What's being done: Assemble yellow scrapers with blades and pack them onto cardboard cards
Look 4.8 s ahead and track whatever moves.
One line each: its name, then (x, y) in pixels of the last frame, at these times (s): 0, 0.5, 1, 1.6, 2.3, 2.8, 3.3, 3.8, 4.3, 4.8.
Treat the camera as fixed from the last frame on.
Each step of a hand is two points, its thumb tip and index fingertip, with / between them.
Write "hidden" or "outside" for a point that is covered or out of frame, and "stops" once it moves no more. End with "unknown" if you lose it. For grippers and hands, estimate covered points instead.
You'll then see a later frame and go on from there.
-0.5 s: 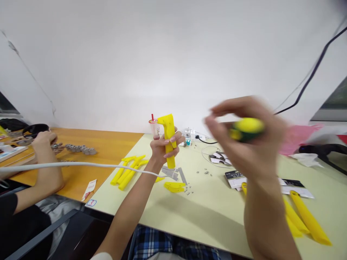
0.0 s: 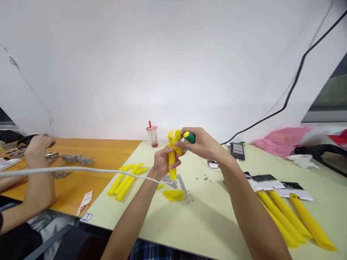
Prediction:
green and yellow screwdriver: (190, 137) (211, 126) (188, 140) (197, 134) (210, 133) (214, 130) (210, 132) (210, 130) (219, 123) (211, 127)
yellow scraper handle: (172, 155) (174, 157) (175, 162) (182, 149) (197, 152) (204, 153) (203, 161) (199, 153) (198, 144) (198, 149)
yellow clamp plate: (178, 142) (195, 127) (180, 145) (183, 137) (193, 137) (199, 137) (196, 143) (194, 139) (198, 127) (195, 133)
grey metal blade: hidden hidden hidden hidden (173, 149) (198, 128) (198, 135) (196, 132) (197, 121) (194, 128)
left hand: (174, 148)/(177, 145) (180, 150)/(179, 152) (183, 155)/(183, 155) (178, 164)/(176, 161) (173, 152)/(170, 152) (198, 131)/(197, 131) (193, 141)/(194, 140) (192, 133)/(194, 132) (183, 160)/(181, 165) (194, 173)/(191, 174)
right hand: (173, 142)/(182, 144) (192, 124)/(195, 125) (181, 143)/(182, 144) (183, 138)/(188, 140) (199, 137)/(199, 138) (200, 135)/(204, 133) (196, 141)/(198, 132) (191, 136)/(200, 136) (197, 126)/(206, 125) (193, 132)/(202, 130)

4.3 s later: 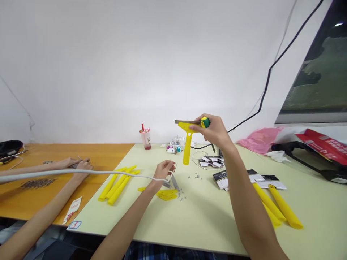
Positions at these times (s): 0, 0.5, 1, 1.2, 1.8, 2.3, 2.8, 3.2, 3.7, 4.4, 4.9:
green and yellow screwdriver: (205, 123) (199, 127) (184, 137) (182, 144) (177, 151) (181, 150) stops
yellow scraper handle: (188, 143) (188, 148) (178, 161) (175, 171) (171, 175) stops
yellow clamp plate: (187, 127) (185, 133) (174, 145) (175, 154) (172, 159) stops
grey metal blade: (187, 122) (184, 129) (172, 142) (172, 149) (169, 155) (172, 156) stops
left hand: (174, 160)/(173, 165) (186, 171)/(183, 173) (182, 167)/(182, 160) (180, 166)/(178, 163) (169, 158)/(173, 164) (170, 158)/(172, 166) stops
right hand: (187, 126)/(194, 125) (183, 132)/(191, 131) (174, 146)/(179, 142) (174, 153)/(180, 148) (170, 163)/(177, 157) (175, 161)/(182, 159) (177, 161)/(178, 157) (179, 162)/(179, 158) (177, 158)/(178, 157) stops

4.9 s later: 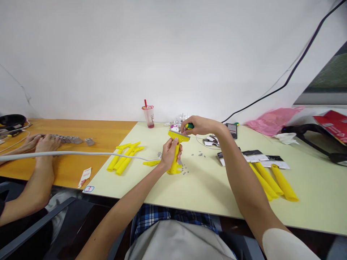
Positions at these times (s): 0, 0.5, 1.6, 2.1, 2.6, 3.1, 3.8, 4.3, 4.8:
green and yellow screwdriver: (190, 126) (190, 126) (188, 145) (186, 147) (188, 146) (194, 134) (192, 131) stops
yellow scraper handle: (176, 152) (176, 152) (174, 153) (174, 153) (174, 154) (178, 158) stops
yellow clamp plate: (178, 136) (178, 137) (174, 137) (174, 137) (174, 138) (184, 144) (189, 149) (188, 148) (186, 147)
grey metal blade: (179, 133) (179, 133) (174, 134) (174, 133) (175, 134) (185, 141) (191, 147) stops
left hand: (179, 137)/(178, 144) (180, 138)/(177, 144) (178, 138)/(175, 143) (178, 138)/(176, 143) (178, 137)/(176, 142) (186, 145)/(182, 148) (189, 150)/(187, 152) (188, 149)/(187, 151) (183, 144)/(184, 148)
right hand: (184, 135)/(183, 135) (184, 136)/(183, 134) (188, 144)/(184, 142) (188, 148)/(184, 144) (189, 147)/(185, 143) (195, 132)/(196, 129) stops

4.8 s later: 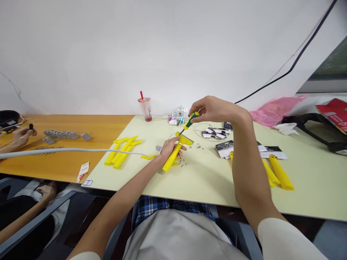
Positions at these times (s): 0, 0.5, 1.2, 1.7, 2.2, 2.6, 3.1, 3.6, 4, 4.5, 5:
green and yellow screwdriver: (189, 123) (190, 137) (186, 144) (190, 137) (193, 125) stops
yellow clamp plate: (184, 140) (178, 136) (175, 134) (177, 135) (180, 137) stops
grey metal blade: (186, 138) (179, 133) (175, 131) (178, 132) (181, 134) stops
left hand: (181, 137)/(182, 141) (175, 133)/(177, 137) (174, 132)/(176, 136) (175, 133)/(176, 136) (178, 133)/(178, 139) (180, 135)/(179, 139) (186, 138)/(180, 140) stops
right hand: (190, 122)/(192, 119) (188, 137)/(191, 133) (186, 145)/(184, 140) (189, 138)/(191, 134) (192, 124)/(195, 120) (192, 124)/(195, 121) (192, 124)/(195, 120) stops

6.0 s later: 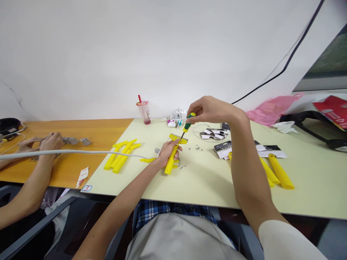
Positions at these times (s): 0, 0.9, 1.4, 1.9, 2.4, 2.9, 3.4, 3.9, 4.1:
green and yellow screwdriver: (188, 126) (188, 126) (187, 126) (188, 126) (189, 126) (189, 125) (189, 110) (186, 110) (179, 123)
right hand: (185, 123)/(190, 121) (186, 123)/(190, 121) (186, 123)/(190, 121) (186, 124)/(191, 122) (187, 124)/(191, 122) (187, 123)/(192, 121) (185, 105)/(188, 102) (177, 110)/(180, 108) (174, 132)/(183, 127)

